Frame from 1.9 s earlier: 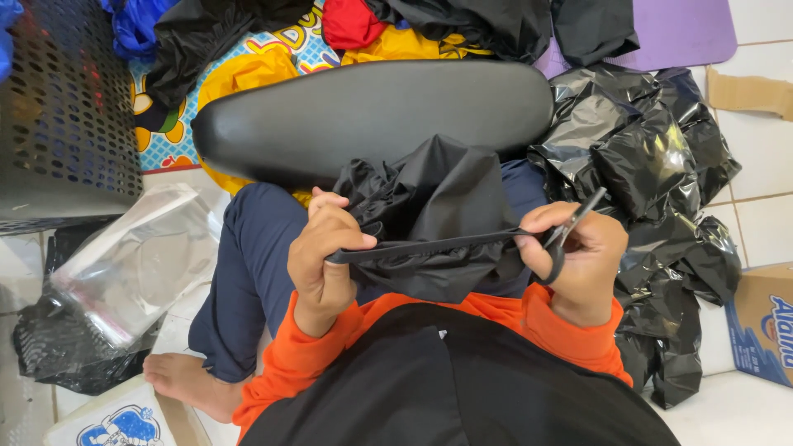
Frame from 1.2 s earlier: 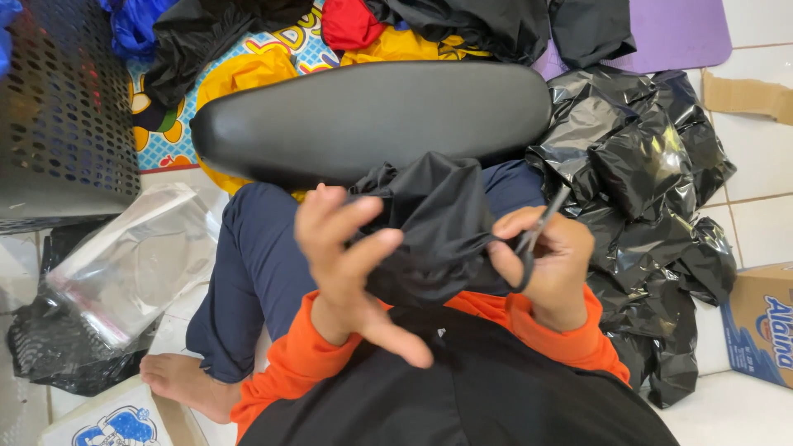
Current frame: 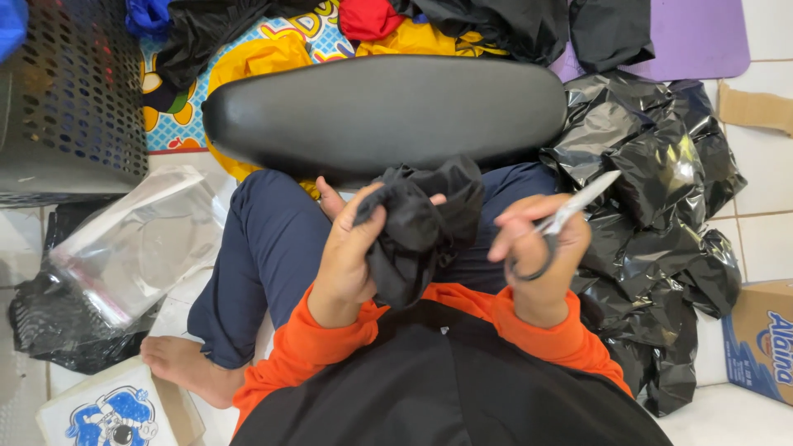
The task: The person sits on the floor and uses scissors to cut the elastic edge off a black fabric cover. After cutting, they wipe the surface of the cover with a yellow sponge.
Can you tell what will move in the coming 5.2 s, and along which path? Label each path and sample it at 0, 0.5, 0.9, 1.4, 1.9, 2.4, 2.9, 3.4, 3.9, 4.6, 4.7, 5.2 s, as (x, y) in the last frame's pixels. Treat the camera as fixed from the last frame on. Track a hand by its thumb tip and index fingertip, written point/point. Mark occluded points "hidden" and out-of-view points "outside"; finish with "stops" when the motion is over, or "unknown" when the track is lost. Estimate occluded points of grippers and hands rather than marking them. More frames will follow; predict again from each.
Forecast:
black fabric seat cover: (415, 229) (403, 221) (407, 224) (417, 226) (446, 174) (452, 120) (441, 140) (443, 151) (443, 146) (418, 165) (424, 166) (408, 173)
black-handled scissors: (551, 227) (465, 243) (518, 225) (531, 199) (592, 110) (488, 185) (535, 157) (525, 246) (523, 239) hidden hidden hidden
left hand: (388, 205)/(401, 183) (351, 207)/(360, 172) (339, 200)/(344, 170) (344, 191)/(357, 186) (350, 123)/(362, 104) (320, 153)/(348, 155) (329, 149)/(327, 152) (320, 150)/(321, 146) (318, 146)/(317, 143) (302, 147)/(320, 147) (301, 151)/(317, 154) (308, 192)/(342, 175)
right hand: (514, 218)/(531, 217) (431, 229)/(451, 224) (497, 243)/(504, 248) (529, 214)/(535, 226) (583, 124)/(573, 123) (473, 203)/(474, 195) (507, 165)/(533, 135) (513, 271)/(542, 259) (528, 235)/(531, 219) (430, 154)/(433, 169) (454, 141)/(452, 159) (488, 111)/(498, 134)

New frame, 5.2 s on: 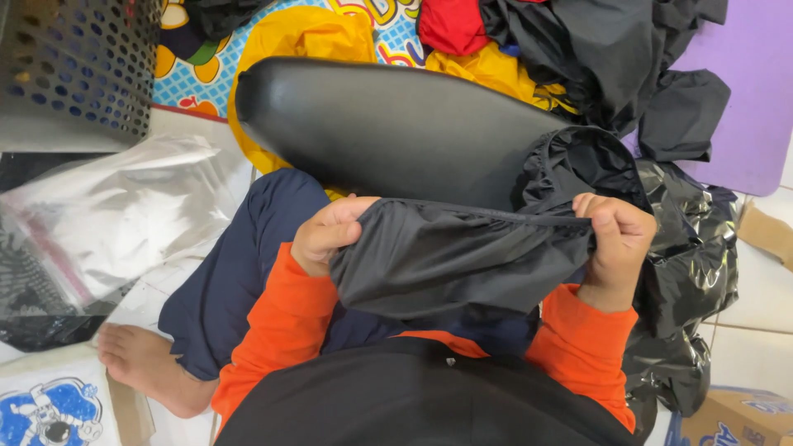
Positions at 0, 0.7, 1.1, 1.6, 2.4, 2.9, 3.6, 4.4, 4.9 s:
black fabric seat cover: (477, 248) (439, 147) (435, 150) (432, 152) (425, 151) (443, 150) (460, 151) (451, 147) (466, 145)
left hand: (356, 232)/(399, 218) (276, 80)/(271, 71) (234, 82)/(237, 77) (245, 69)/(249, 65) (239, 91)/(246, 84) (445, 156)/(460, 149) (506, 126)/(511, 103) (497, 84)/(485, 83) (477, 73)/(458, 79)
right hand: (597, 212)/(591, 236) (450, 167)/(461, 139) (432, 177)/(448, 142) (434, 177)/(444, 146) (432, 179)/(444, 148) (448, 180)/(455, 165) (631, 186)/(635, 170) (628, 190)/(620, 195) (586, 205)/(585, 205)

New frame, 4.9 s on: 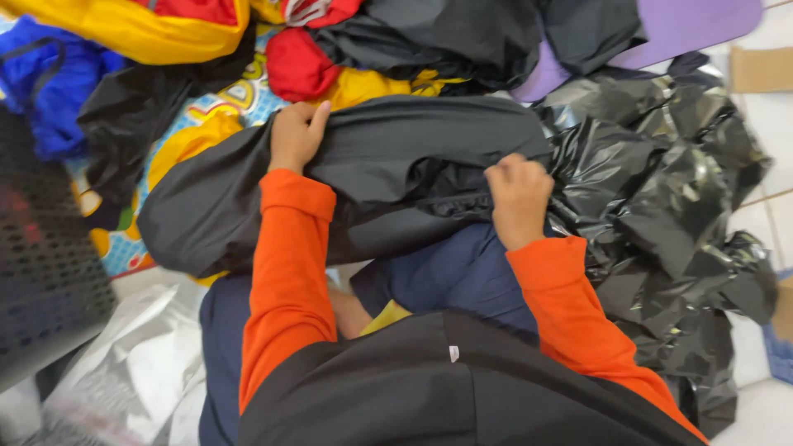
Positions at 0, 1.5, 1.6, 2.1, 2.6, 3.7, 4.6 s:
left hand: (330, 108)/(323, 120) (318, 235)/(310, 234) (313, 233)/(309, 231) (314, 252)/(304, 255) (286, 269)/(304, 251) (350, 268)/(346, 266) (397, 266)/(363, 213)
right hand: (492, 171)/(490, 173) (389, 282)/(393, 250) (384, 281)/(384, 250) (365, 268)/(392, 258) (336, 152)/(342, 150) (325, 101)/(342, 105) (581, 287)/(574, 282)

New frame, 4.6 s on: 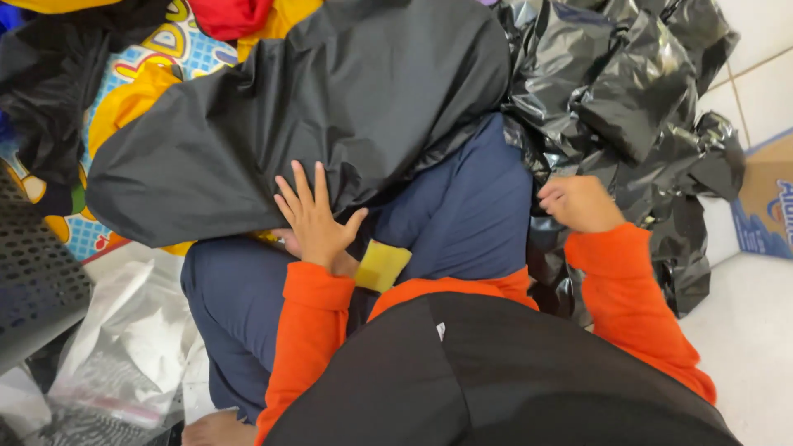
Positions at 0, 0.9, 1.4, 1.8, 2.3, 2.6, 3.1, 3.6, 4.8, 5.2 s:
yellow sponge: (382, 266) (375, 271) (376, 95) (343, 120) (464, 17) (407, 51) (385, 120) (248, 176) (76, 179) (115, 183)
left hand: (366, 215)/(318, 165) (351, 206)/(314, 126) (352, 182)/(304, 125) (355, 184)/(308, 128) (356, 185)/(309, 128) (356, 185)/(308, 129) (353, 184)/(306, 130) (324, 181)/(231, 188) (257, 200)/(228, 186) (332, 183)/(273, 174)
right hand: (551, 202)/(544, 199) (387, 270)/(365, 257) (386, 113)/(396, 85) (339, 143)/(342, 101) (457, 25)/outside (408, 39)/(415, 53) (378, 124)/(386, 118) (254, 195)/(230, 184) (51, 191)/(19, 184) (97, 194)/(82, 183)

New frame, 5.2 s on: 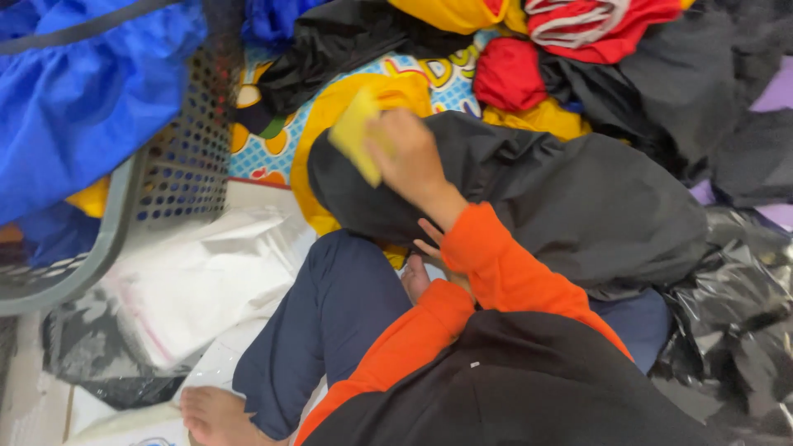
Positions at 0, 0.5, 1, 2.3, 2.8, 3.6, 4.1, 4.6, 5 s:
yellow sponge: (361, 135) (503, 236) (697, 234) (574, 215) (714, 199) (555, 232) (572, 224) (713, 227) (665, 188)
left hand: (479, 241)/(448, 204) (477, 249)/(445, 190) (487, 253)/(439, 184) (464, 253)/(432, 179) (465, 252)/(431, 180) (474, 260)/(523, 209) (496, 230)/(491, 171) (482, 228)/(489, 177) (481, 226)/(488, 176)
right hand: (364, 138)/(367, 125) (498, 240)/(507, 229) (675, 229)/(693, 235) (545, 225)/(575, 211) (677, 196)/(706, 195) (534, 241)/(549, 224) (548, 231)/(567, 222) (684, 222)/(713, 225) (645, 188)/(655, 184)

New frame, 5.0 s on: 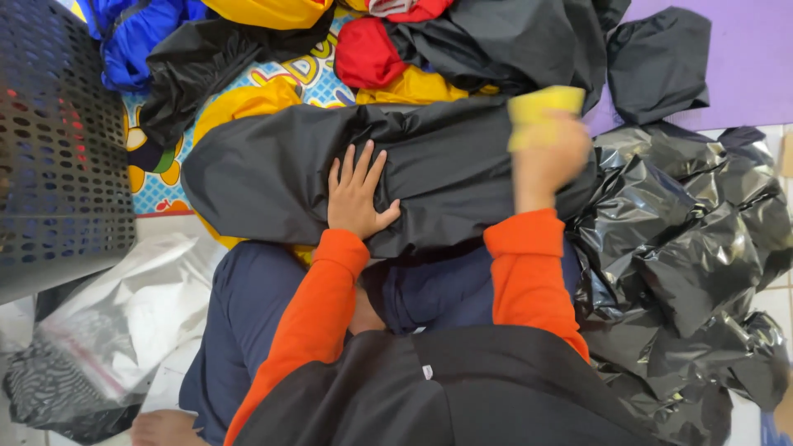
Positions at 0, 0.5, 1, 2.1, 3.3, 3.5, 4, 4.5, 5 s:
black fabric seat cover: (390, 176) (390, 176) (390, 176) (390, 176) (401, 155) (408, 156) (398, 160) (400, 159) (414, 160)
yellow sponge: (545, 118) (433, 125) (388, 145) (482, 188) (430, 249) stops
left hand: (397, 201)/(385, 151) (384, 190)/(381, 163) (380, 189)/(377, 168) (377, 193)/(377, 174) (207, 187)/(227, 181) (221, 194)/(222, 191) (190, 189)/(193, 188) (185, 141)/(190, 138) (239, 157)/(237, 155)
right hand: (540, 123)/(547, 117) (428, 133)/(444, 119) (387, 157)/(392, 149) (480, 198)/(490, 185) (422, 237)/(427, 194) (392, 210)/(393, 163) (375, 229)/(371, 173) (373, 222)/(369, 171) (376, 208)/(371, 170)

